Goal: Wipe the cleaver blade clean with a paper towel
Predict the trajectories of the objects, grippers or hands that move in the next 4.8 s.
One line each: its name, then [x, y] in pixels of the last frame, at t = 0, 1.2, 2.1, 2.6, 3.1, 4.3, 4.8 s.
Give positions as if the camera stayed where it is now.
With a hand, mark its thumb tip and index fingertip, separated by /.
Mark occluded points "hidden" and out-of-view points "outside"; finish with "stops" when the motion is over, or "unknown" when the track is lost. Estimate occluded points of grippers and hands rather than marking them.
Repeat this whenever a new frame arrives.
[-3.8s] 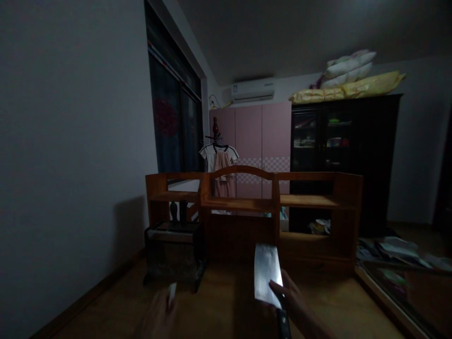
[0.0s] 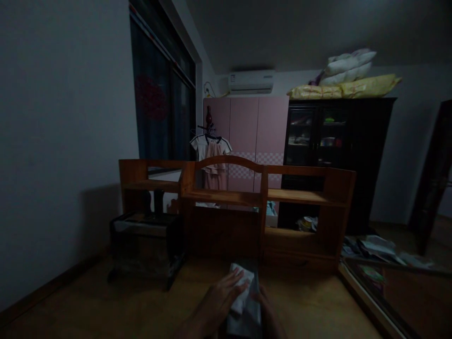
steel cleaver with black handle: [245, 306] [253, 313] [258, 314] [258, 313] hidden [258, 314] [254, 313]
white paper towel: [240, 287] [244, 295] [251, 313] [244, 299] [257, 330] [245, 293] [256, 314]
left hand: [241, 291]/[252, 283] [241, 302]/[252, 288] [248, 323]/[263, 309] [247, 311]/[258, 294] outside/[273, 331] [246, 306]/[258, 289] [267, 338]/[276, 307]
right hand: [253, 293]/[253, 286] [263, 286]/[253, 281] [265, 292]/[264, 281] [268, 284]/[260, 280] unknown

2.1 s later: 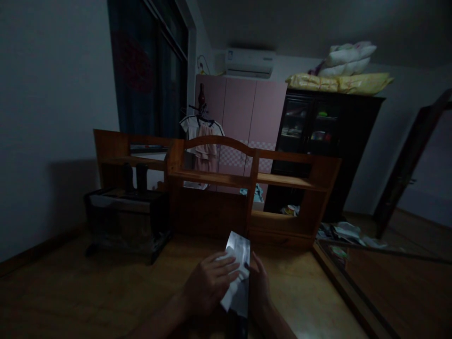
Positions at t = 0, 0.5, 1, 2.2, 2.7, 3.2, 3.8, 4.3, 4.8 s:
white paper towel: [232, 280] [226, 268] [237, 292] [228, 264] [237, 280] [221, 259] [232, 267] [226, 265] [227, 265]
left hand: [229, 288]/[243, 276] [228, 278]/[240, 264] [237, 316]/[251, 293] [228, 274]/[240, 260] [245, 300]/[256, 274] [226, 268]/[234, 248] [236, 277]/[246, 258] [232, 276]/[241, 256] [231, 278]/[240, 255]

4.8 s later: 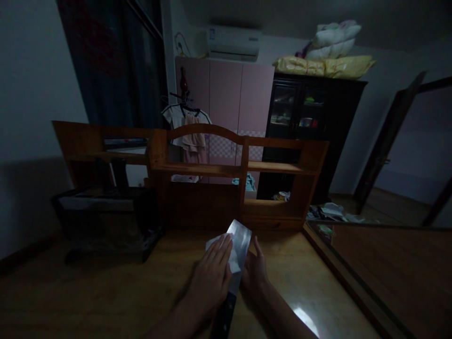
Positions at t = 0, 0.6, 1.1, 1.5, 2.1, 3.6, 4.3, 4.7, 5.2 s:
white paper towel: [222, 254] [233, 273] [220, 257] [218, 256] [230, 265] [221, 267] [215, 259] [223, 266] [228, 264]
left hand: [227, 265]/[235, 243] [244, 298]/[255, 281] [230, 271]/[240, 260] [229, 273]/[240, 257] [241, 285]/[252, 268] [228, 280]/[239, 294] [226, 269]/[238, 258] [230, 283]/[245, 272] [225, 288]/[244, 271]
right hand: [251, 237]/[236, 238] [251, 238]/[240, 250] [250, 237]/[238, 244] [248, 239]/[237, 243] unknown

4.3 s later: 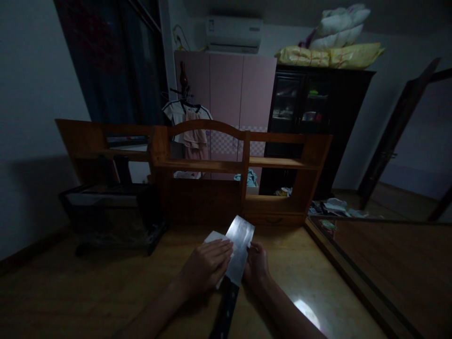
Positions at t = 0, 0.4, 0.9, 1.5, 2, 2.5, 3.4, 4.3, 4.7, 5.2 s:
white paper towel: [217, 252] [225, 259] [230, 257] [229, 256] [228, 256] [229, 255] [229, 250] stops
left hand: [228, 262]/[239, 252] [232, 275]/[246, 265] [227, 280]/[246, 264] [228, 277]/[243, 262] [227, 277]/[243, 260] [225, 273]/[244, 259] [216, 265]/[241, 255] [228, 272]/[244, 262] [229, 271]/[243, 264] [226, 271]/[241, 261]

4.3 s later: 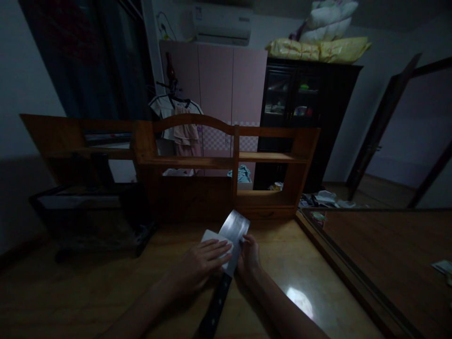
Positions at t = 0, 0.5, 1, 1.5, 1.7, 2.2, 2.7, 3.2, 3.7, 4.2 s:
left hand: [218, 268]/[235, 257] [220, 266]/[235, 259] [217, 267]/[231, 256] [221, 270]/[235, 262] [222, 271]/[237, 261] [218, 273]/[238, 262] [220, 265]/[234, 258] [220, 269]/[234, 258] [215, 265]/[232, 256] [218, 255]/[229, 242]

